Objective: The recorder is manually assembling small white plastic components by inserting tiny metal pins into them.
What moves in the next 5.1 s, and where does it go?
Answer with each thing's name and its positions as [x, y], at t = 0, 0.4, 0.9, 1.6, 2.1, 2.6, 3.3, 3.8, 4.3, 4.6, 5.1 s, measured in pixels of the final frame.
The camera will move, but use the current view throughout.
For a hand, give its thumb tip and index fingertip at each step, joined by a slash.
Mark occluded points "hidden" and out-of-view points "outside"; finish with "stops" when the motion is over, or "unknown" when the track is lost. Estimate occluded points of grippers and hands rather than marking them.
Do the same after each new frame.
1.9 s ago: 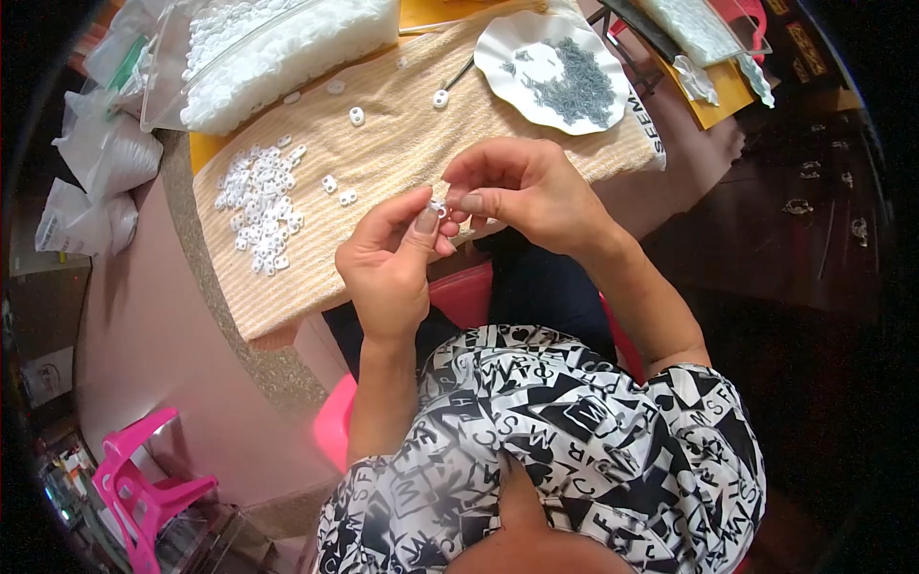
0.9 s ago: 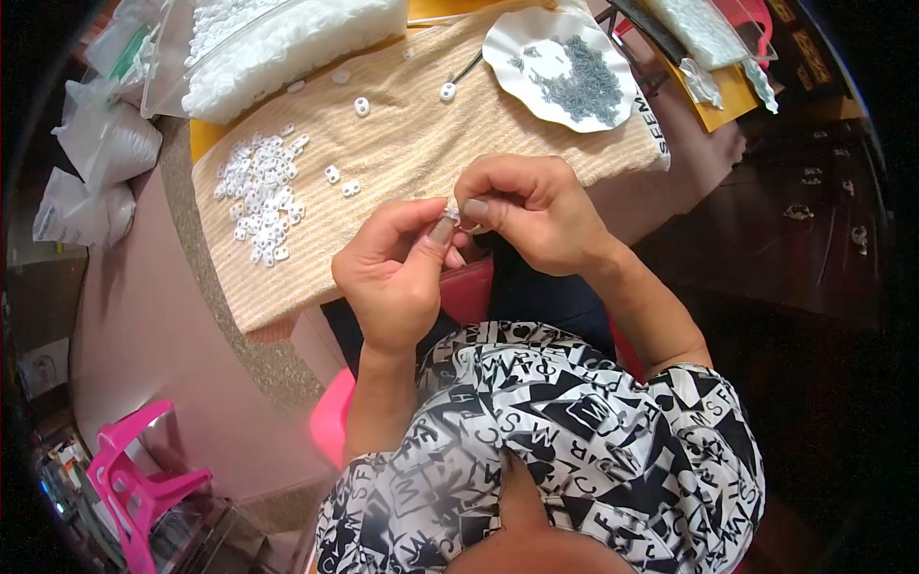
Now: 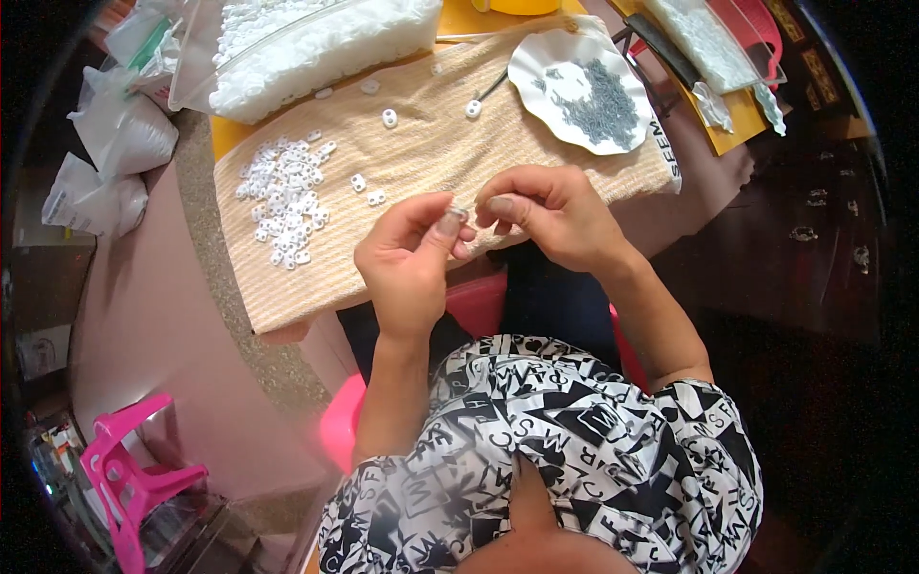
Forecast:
small white plastic insert: [457, 211] [351, 185] [383, 191] [454, 208] [481, 223] [481, 227] [491, 235] [493, 244] [492, 247] [487, 242] [486, 234]
white oval two-hole plastic shell: [389, 118] [390, 117] [428, 159] [488, 216] [499, 217] [517, 211] [510, 226] [503, 235] [501, 242] [495, 232] [499, 224]
left hand: [454, 217]/[448, 194] [351, 197]/[344, 181] [382, 200]/[379, 181] [451, 217]/[451, 197] [475, 229]/[478, 212] [477, 233]/[476, 213] [489, 241]/[486, 218] [496, 253]/[486, 234] [495, 257]/[485, 242] [486, 244]/[476, 217] [489, 245]/[483, 213]
right hand: [494, 206]/[485, 209] [397, 112]/[405, 104] [431, 165]/[438, 161] [491, 219]/[492, 213] [509, 218]/[499, 204] [524, 217]/[505, 198] [517, 235]/[501, 214] [508, 243]/[494, 224] [505, 256]/[494, 238] [499, 239]/[489, 228] [506, 232]/[491, 213]

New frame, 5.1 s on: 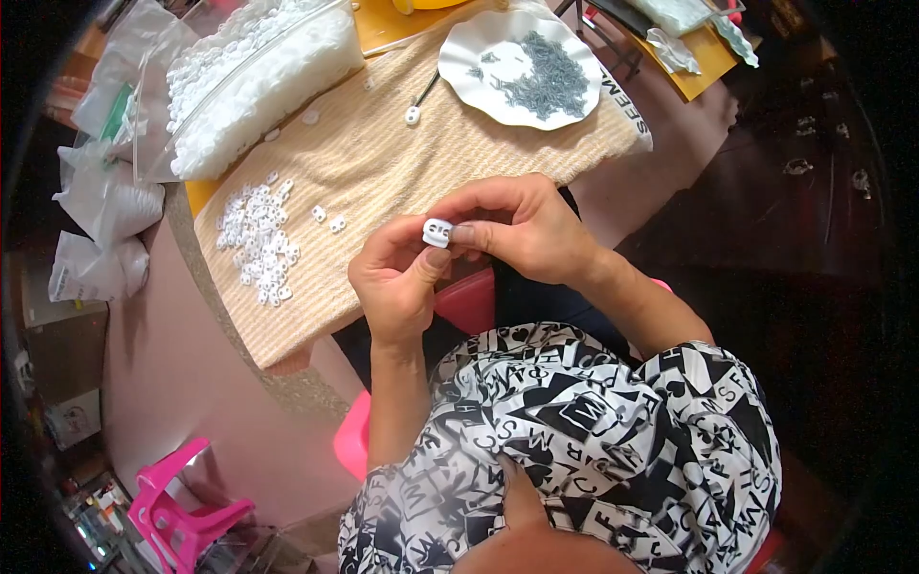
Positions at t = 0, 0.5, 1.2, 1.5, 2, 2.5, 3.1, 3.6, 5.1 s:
handful of white oval plastic shells: hidden hidden hidden hidden hidden hidden [333, 161] [355, 156] [355, 156]
left hand: [440, 250]/[431, 218] [443, 243]/[433, 217] [414, 215]/[404, 207] [382, 221]/[365, 215] [373, 213]/[351, 207] [386, 211]/[368, 210] [359, 211]/[349, 209] [298, 227]/[289, 217] [294, 238]/[293, 221]
right hand: [451, 234]/[434, 218] [453, 238]/[437, 223] outside [248, 53]/[244, 26] [236, 84]/[247, 66] [185, 14]/[196, 18] [342, 164]/[337, 158] [341, 135]/[341, 126] [506, 75]/[500, 75]

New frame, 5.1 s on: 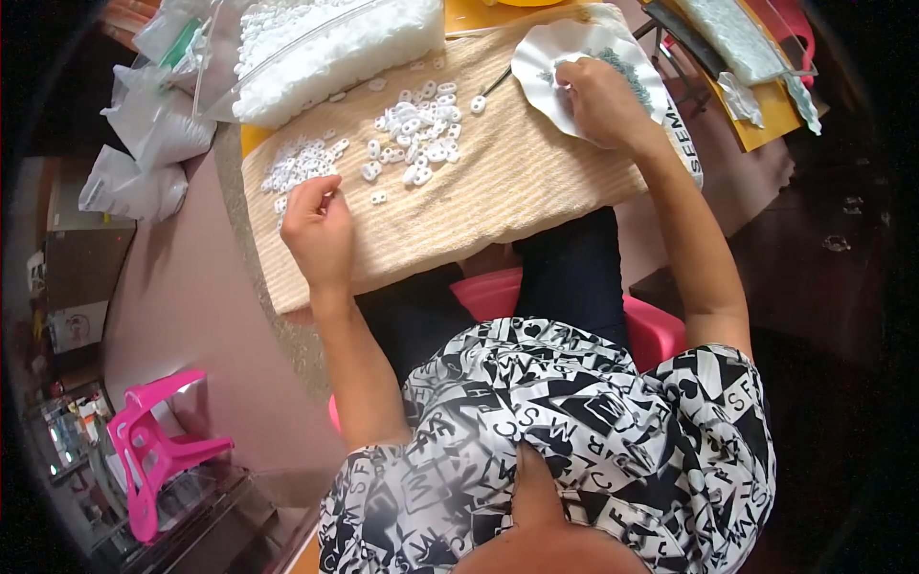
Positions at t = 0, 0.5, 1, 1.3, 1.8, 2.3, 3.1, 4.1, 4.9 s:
small white plastic insert: hidden hidden [383, 195] [447, 211] [450, 210] [461, 190] [446, 178] [478, 220] [479, 218]
tiny metal spring pin: hidden hidden hidden [516, 135] [447, 190] [464, 177] hidden hidden hidden
left hand: [340, 197]/[342, 181] [373, 201]/[372, 195] [387, 199]/[381, 190] [450, 214]/[445, 204] [445, 216]/[447, 197] [461, 192]/[470, 190] [448, 176]/[455, 177] [471, 221]/[480, 208] [472, 222]/[473, 206]
right hand: [576, 87]/[570, 85] [575, 80]/[569, 74] [586, 81]/[570, 69] [526, 122]/[507, 106] [464, 198]/[455, 177] [478, 175]/[471, 161] [532, 120]/[533, 116] [493, 219]/[494, 208] [497, 209]/[487, 211]

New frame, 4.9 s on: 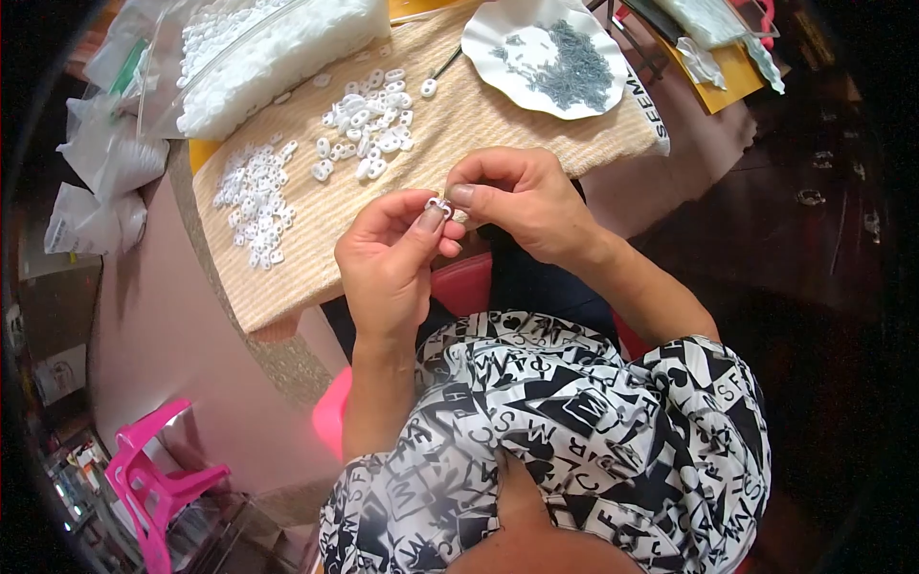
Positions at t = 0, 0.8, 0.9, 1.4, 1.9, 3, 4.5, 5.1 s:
small white plastic insert: [439, 207] [439, 215] [440, 214] [439, 212] [429, 198] [299, 198] [417, 209] [410, 210]
white oval two-hole plastic shell: hidden hidden hidden hidden hidden [374, 165] [436, 190] [450, 172]
left hand: [432, 212]/[431, 194] [432, 215]/[428, 206] [432, 215]/[428, 206] [433, 213]/[432, 205] [419, 205]/[416, 187] [297, 210]/[289, 190] [408, 215]/[409, 194] [404, 212]/[401, 196]
right hand: [458, 194]/[447, 198] [456, 212]/[448, 213] [456, 212]/[448, 213] [454, 210]/[448, 209] [457, 196]/[444, 186] [400, 164]/[392, 162] [451, 186]/[431, 177] [454, 174]/[444, 172]

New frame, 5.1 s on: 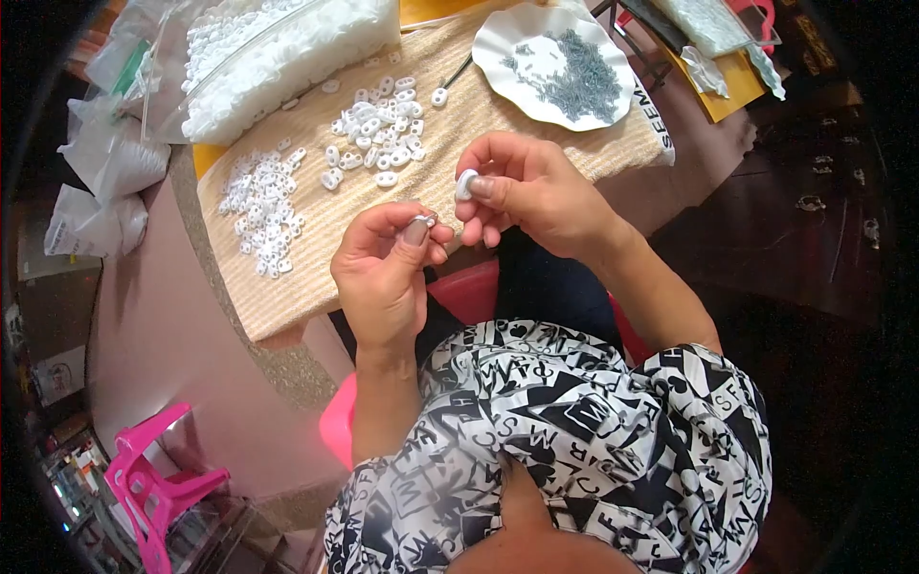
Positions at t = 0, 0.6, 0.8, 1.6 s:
white oval two-hole plastic shell: [465, 184] [461, 188] [460, 194] [453, 203]
right hand: [470, 187]/[459, 184] [469, 190]/[457, 188] [467, 190]/[458, 190] [463, 203]/[452, 201]

